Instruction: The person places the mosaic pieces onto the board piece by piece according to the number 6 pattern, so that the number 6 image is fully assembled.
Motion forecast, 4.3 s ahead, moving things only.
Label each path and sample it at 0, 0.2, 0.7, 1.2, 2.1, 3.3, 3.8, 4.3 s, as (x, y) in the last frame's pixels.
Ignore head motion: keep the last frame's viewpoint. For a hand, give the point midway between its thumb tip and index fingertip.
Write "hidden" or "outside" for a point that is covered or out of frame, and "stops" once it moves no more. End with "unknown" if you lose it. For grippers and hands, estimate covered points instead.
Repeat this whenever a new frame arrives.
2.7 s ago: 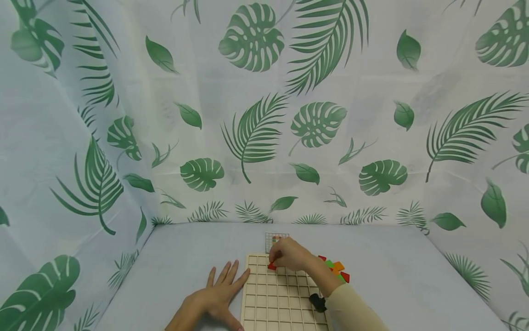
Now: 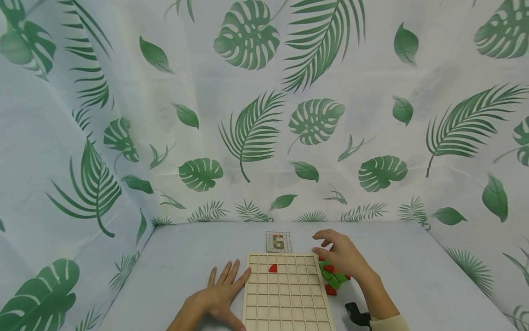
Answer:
orange square mosaic piece: (339, 264) (339, 264) (339, 264) (339, 264) (339, 264) (340, 263) (329, 255) (303, 251)
right hand: (320, 244) (327, 243) (338, 247) (343, 252) (345, 260) (348, 263) (334, 253) (310, 248)

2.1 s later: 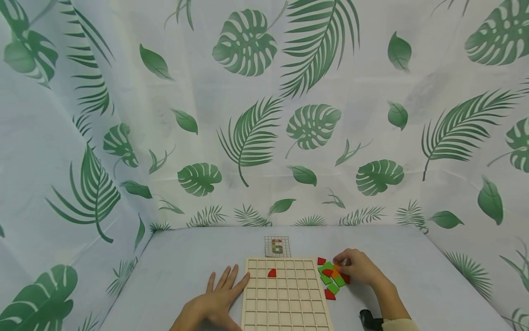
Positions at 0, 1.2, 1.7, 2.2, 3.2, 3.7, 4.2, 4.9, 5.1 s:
orange square mosaic piece: (337, 268) (339, 267) (327, 259) (302, 255) (283, 259) (282, 265) (282, 271) stops
right hand: (344, 264) (347, 267) (333, 257) (308, 252) (291, 255) (290, 262) (289, 267) (288, 271) (288, 272)

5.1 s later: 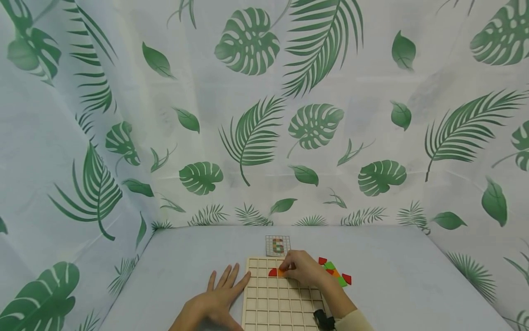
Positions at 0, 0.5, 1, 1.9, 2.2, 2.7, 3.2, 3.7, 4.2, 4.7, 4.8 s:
red quarter-circle mosaic piece: (330, 271) (330, 271) (330, 271) (330, 271) (330, 271) (327, 272) (329, 270) (323, 263) (310, 257) (304, 257) (301, 257)
right hand: (289, 272) (295, 259) (317, 252) (333, 261) (335, 268) (336, 273) (336, 271) (329, 262) (317, 254) (311, 254) (308, 254)

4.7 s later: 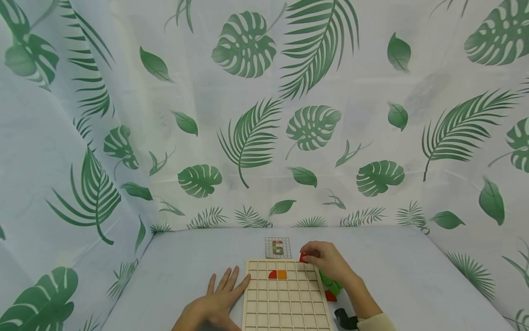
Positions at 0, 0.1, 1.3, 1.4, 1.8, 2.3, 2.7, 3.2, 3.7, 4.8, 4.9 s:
red quarter-circle mosaic piece: (303, 258) (300, 259) (292, 270) (292, 271) (291, 274) stops
right hand: (310, 255) (308, 255) (299, 266) (299, 268) (298, 270) (299, 273) (298, 275) (299, 272) (306, 266) (333, 257) (333, 258)

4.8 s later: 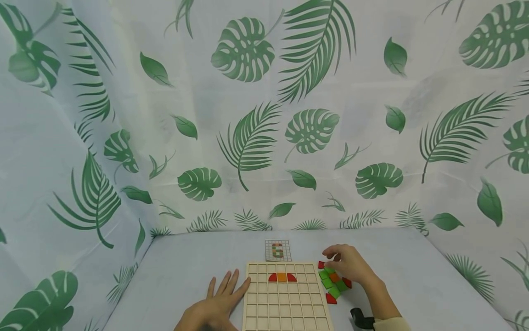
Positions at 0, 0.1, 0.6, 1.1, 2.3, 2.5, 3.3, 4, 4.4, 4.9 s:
green square mosaic piece: (329, 270) (329, 270) (329, 270) (328, 269) (327, 264) (322, 261) (305, 260) (285, 270) (280, 274) (275, 283)
right hand: (332, 260) (333, 261) (335, 266) (335, 268) (333, 262) (328, 258) (311, 256) (293, 267) (288, 271) (283, 280)

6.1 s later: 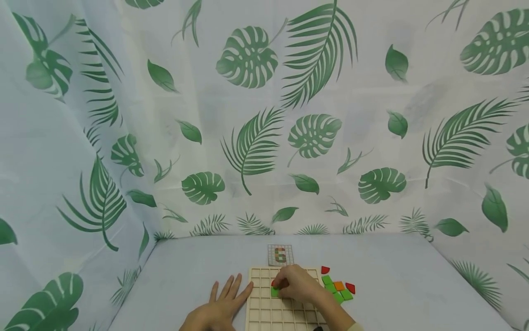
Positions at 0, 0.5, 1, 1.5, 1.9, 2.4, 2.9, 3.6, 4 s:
orange square mosaic piece: (339, 286) (339, 286) (339, 286) (339, 286) (339, 286) (339, 286) (338, 285) (339, 280) (330, 271)
right hand: (285, 292) (282, 287) (291, 266) (310, 263) (325, 264) (341, 273) (344, 283) (346, 279) (335, 272)

